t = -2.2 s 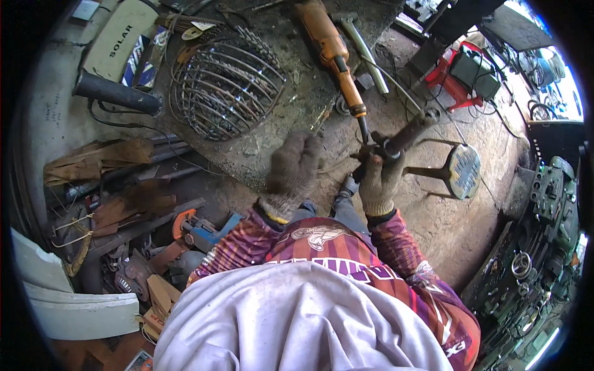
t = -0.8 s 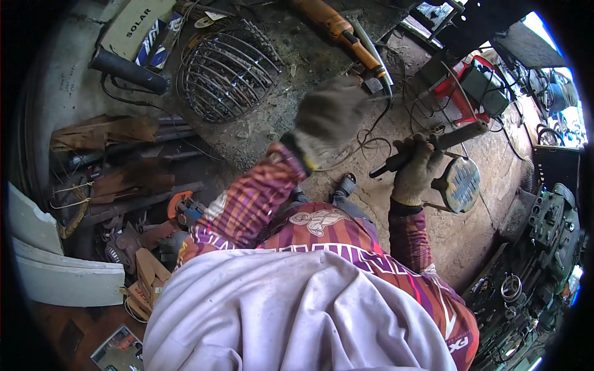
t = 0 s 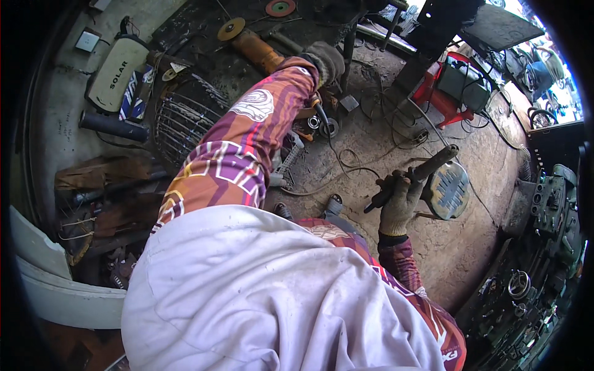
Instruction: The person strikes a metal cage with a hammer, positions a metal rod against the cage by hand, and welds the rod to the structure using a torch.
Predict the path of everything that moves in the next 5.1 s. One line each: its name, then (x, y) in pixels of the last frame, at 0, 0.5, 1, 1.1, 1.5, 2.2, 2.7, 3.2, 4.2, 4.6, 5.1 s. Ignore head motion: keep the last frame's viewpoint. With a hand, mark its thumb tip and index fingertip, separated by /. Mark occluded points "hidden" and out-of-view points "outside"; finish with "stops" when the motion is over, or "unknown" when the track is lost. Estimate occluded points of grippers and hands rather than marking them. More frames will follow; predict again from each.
welding electrode holder with electrode: (422, 171) (382, 154) (314, 159) (311, 166) (301, 170) (286, 172) (284, 169) (285, 169) stops
left hand: (329, 70)/(331, 67) (252, 171)/(250, 161) (219, 174)/(215, 171) (220, 175)/(215, 171) (222, 185)/(218, 173) (221, 176)/(216, 173) (222, 177)/(216, 173) (222, 178)/(219, 179) (226, 180)/(218, 170) (223, 175)/(219, 173) (220, 173)/(216, 176)
right hand: (407, 178)/(408, 171) (379, 173)/(376, 150) (298, 191)/(305, 169) (293, 198)/(306, 171) (287, 199)/(294, 182) (274, 199)/(282, 184) (273, 198)/(281, 183) (277, 208)/(278, 187) (275, 197)/(284, 183) (274, 195)/(280, 177) (275, 198)/(284, 178)

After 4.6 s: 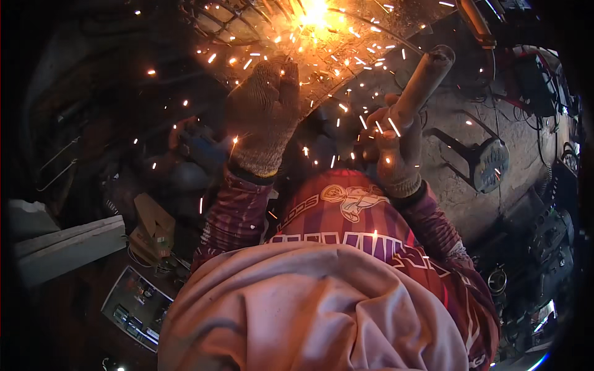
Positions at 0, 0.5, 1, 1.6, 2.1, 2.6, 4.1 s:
welding electrode holder with electrode: (414, 96) (401, 95) (396, 90) (410, 92) (396, 90) (395, 90) (405, 94)
left hand: (294, 71)/(283, 65) (290, 68)/(276, 69) (295, 68)/(282, 69) (281, 74)/(272, 73) (280, 67)/(270, 60) (289, 60)/(279, 59) (295, 65)/(285, 60)
right hand: (384, 129)/(386, 100) (377, 131)/(383, 99) (372, 128)/(377, 97) (384, 130)/(384, 98) (374, 131)/(378, 99) (373, 129)/(378, 100) (382, 133)/(384, 100)

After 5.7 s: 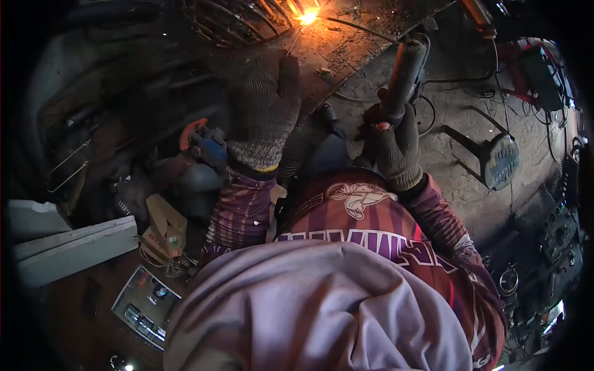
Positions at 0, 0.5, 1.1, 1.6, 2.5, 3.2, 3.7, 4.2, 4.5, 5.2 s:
welding electrode holder with electrode: (402, 85) (397, 83) (393, 86) (414, 86) (404, 83) (389, 83) (388, 83) (413, 87) (403, 85) (390, 82)
left hand: (295, 61)/(288, 62) (292, 60)/(286, 60) (287, 69)/(278, 65) (286, 70)/(279, 80) (294, 62)/(281, 58) (291, 64)/(282, 61) (293, 68)/(284, 64) (289, 72)/(279, 75) (287, 74)/(281, 78) (292, 73)/(281, 67)

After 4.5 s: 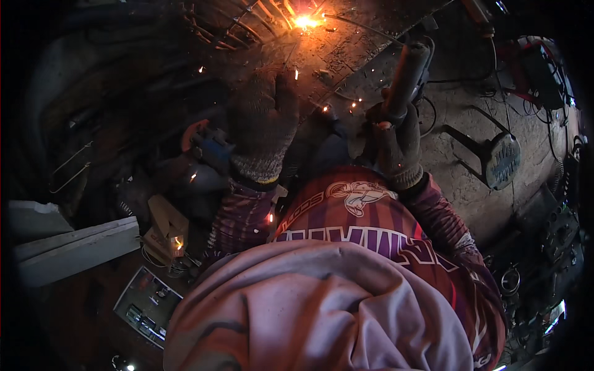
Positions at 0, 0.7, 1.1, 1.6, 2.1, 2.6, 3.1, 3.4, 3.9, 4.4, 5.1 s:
welding electrode holder with electrode: (405, 84) (392, 82) (389, 80) (387, 80) (406, 80) (400, 80) (384, 80) (383, 80) (381, 80) (414, 82) (422, 78)
left hand: (290, 75)/(284, 78) (295, 73)/(284, 67) (294, 76)/(282, 66) (293, 86)/(282, 79) (294, 74)/(286, 69) (294, 71)/(284, 64) (290, 76)/(278, 68) (290, 79)/(279, 73) (287, 84)/(278, 81) (292, 79)/(284, 77) (304, 62)/(289, 55)
right hand: (381, 123)/(387, 93) (374, 122)/(380, 97) (371, 120)/(376, 95) (368, 118)/(374, 92) (384, 121)/(387, 90) (379, 120)/(384, 90) (368, 121)/(374, 96) unknown

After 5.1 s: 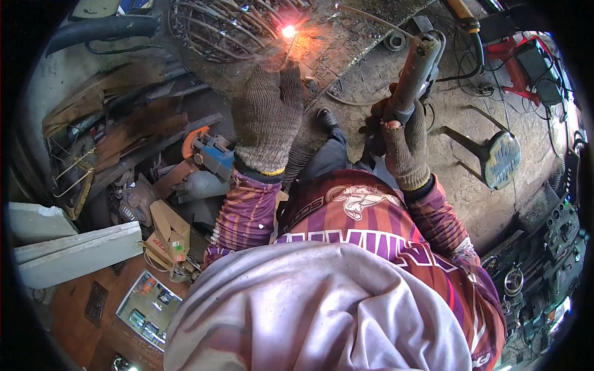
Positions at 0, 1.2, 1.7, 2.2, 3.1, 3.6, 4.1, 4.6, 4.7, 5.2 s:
welding electrode holder with electrode: (411, 79) (396, 78) (383, 73) (381, 73) (385, 74) (382, 72) (378, 74) (381, 74) stops
short thin metal rod: (290, 50) (295, 37) stops
left hand: (294, 69)/(281, 63) (300, 58)/(288, 51) (300, 58)/(289, 55) (303, 59)/(288, 58) (301, 59)/(287, 64) (304, 61)/(288, 60) (305, 59)/(290, 60) (303, 64)/(291, 62) (301, 65)/(291, 64) (302, 57)/(290, 58)
right hand: (388, 123)/(393, 90) (381, 120)/(385, 90) (371, 116)/(375, 93) (370, 117)/(374, 89) (372, 119)/(375, 90) (370, 117)/(377, 88) (368, 118)/(375, 91) (359, 123)/(369, 88) (366, 122)/(375, 86) (372, 119)/(377, 90)

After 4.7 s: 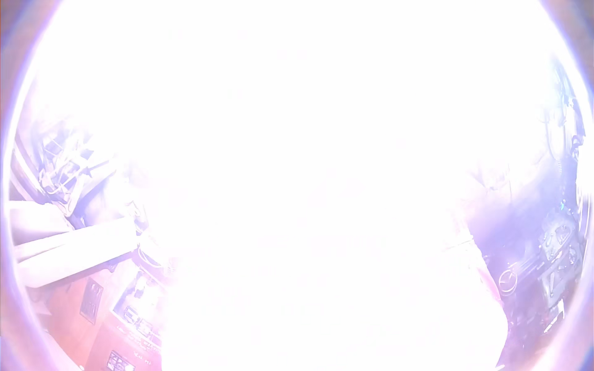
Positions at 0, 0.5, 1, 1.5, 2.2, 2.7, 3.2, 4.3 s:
left hand: (301, 58)/(291, 58) (302, 50)/(291, 51) (300, 49)/(289, 55) (298, 50)/(285, 56) (297, 48)/(284, 44) (298, 46)/(288, 41) (298, 54)/(283, 52) (300, 45)/(285, 48)
right hand: (366, 119)/(376, 82) (372, 115)/(378, 86) (371, 114)/(376, 91) (367, 122)/(376, 95) (376, 118)/(382, 83) (375, 117)/(382, 84) (367, 112)/(373, 86) (379, 119)/(381, 82)

